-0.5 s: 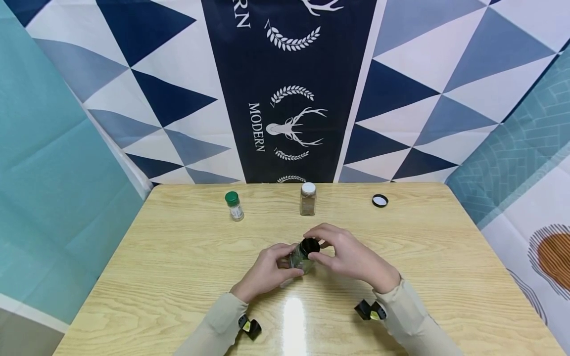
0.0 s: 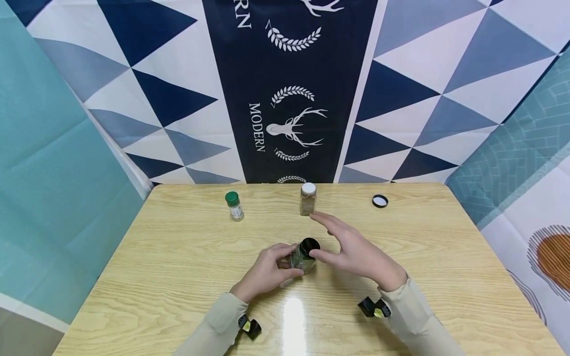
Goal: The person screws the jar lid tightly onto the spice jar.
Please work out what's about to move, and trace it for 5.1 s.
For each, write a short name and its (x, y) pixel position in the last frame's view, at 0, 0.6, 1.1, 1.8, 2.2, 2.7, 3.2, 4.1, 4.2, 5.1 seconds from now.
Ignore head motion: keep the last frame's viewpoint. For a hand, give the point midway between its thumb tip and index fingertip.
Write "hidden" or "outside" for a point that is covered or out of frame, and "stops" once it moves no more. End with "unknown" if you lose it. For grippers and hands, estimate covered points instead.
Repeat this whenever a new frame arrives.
right hand: (319, 233) (316, 245) (317, 249) (316, 248) (313, 242) (315, 248) (315, 251) (312, 250) (311, 250) (307, 249)

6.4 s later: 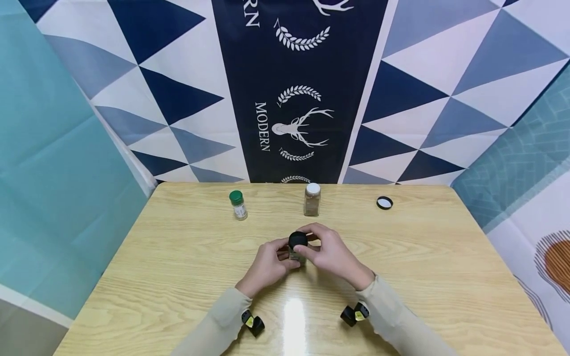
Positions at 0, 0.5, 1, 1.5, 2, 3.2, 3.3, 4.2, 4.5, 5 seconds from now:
glass jar of green herbs: (297, 252) (291, 245) (288, 241) (283, 233) (279, 226) (276, 211) stops
black screw lid of the herb jar: (298, 238) (292, 232) (289, 229) (283, 220) (279, 214) (275, 200) stops
left hand: (309, 251) (303, 242) (298, 239) (291, 231) (287, 224) (282, 209) (281, 209) (281, 206) (278, 209) (276, 223)
right hand: (303, 241) (298, 233) (300, 233) (294, 224) (291, 217) (288, 203) (288, 201) (289, 201) (292, 206) (301, 214)

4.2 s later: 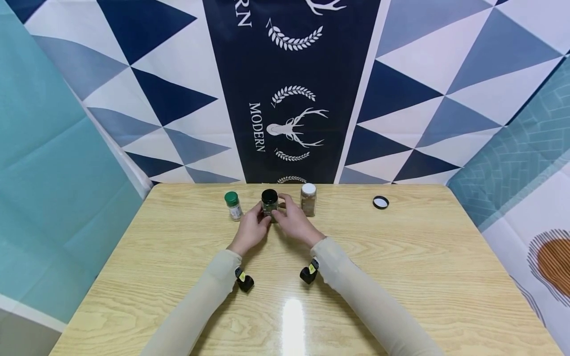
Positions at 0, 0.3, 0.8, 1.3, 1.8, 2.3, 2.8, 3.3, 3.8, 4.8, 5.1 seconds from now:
brown spice jar with white top: (308, 201) (308, 201) (308, 201) (308, 201) (308, 201) (308, 201) (309, 202) (310, 213) (309, 224) (306, 248) (306, 255)
left hand: (277, 207) (274, 210) (271, 224) (289, 227) (310, 213) (311, 205) (315, 206) (315, 212) (318, 220) (319, 248) (319, 256)
right hand: (285, 202) (288, 207) (297, 215) (312, 203) (320, 185) (319, 185) (317, 193) (317, 204) (317, 216) (313, 243) (313, 252)

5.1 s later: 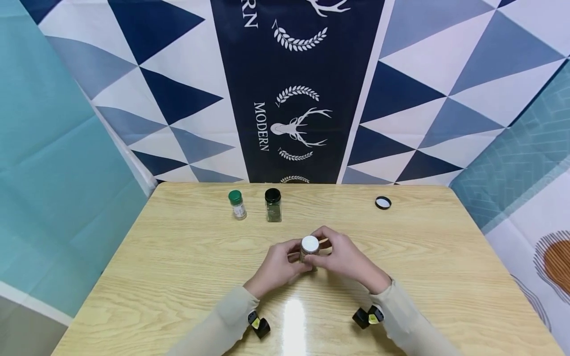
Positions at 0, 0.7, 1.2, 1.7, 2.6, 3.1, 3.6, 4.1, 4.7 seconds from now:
brown spice jar with white top: (309, 253) (310, 261) stops
left hand: (321, 254) (321, 262) (323, 267) stops
right hand: (316, 250) (316, 259) (318, 263) (337, 250) (383, 192) (390, 192) (391, 198) stops

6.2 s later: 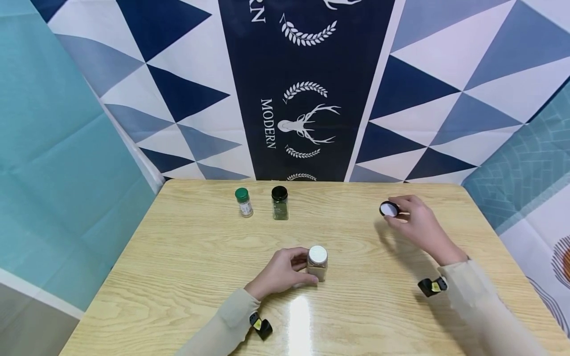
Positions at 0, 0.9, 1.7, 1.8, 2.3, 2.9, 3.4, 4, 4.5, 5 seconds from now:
black lid with white liner: (389, 210) (376, 215) (364, 217) (362, 218) (355, 224) (343, 235) (341, 245) (331, 248) (329, 251) (330, 253)
right hand: (398, 208) (385, 214) (372, 218) (371, 219) (364, 224) (352, 234) (347, 244) (337, 250) (336, 255) (336, 258)

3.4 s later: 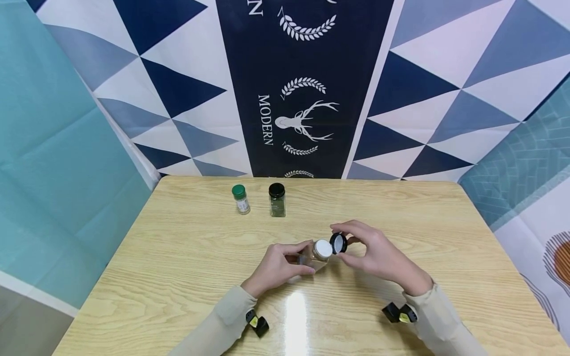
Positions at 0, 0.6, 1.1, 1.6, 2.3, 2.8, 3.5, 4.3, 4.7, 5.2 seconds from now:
black lid with white liner: (338, 243) (328, 246) (327, 249) stops
right hand: (344, 242) (334, 248) (333, 253) stops

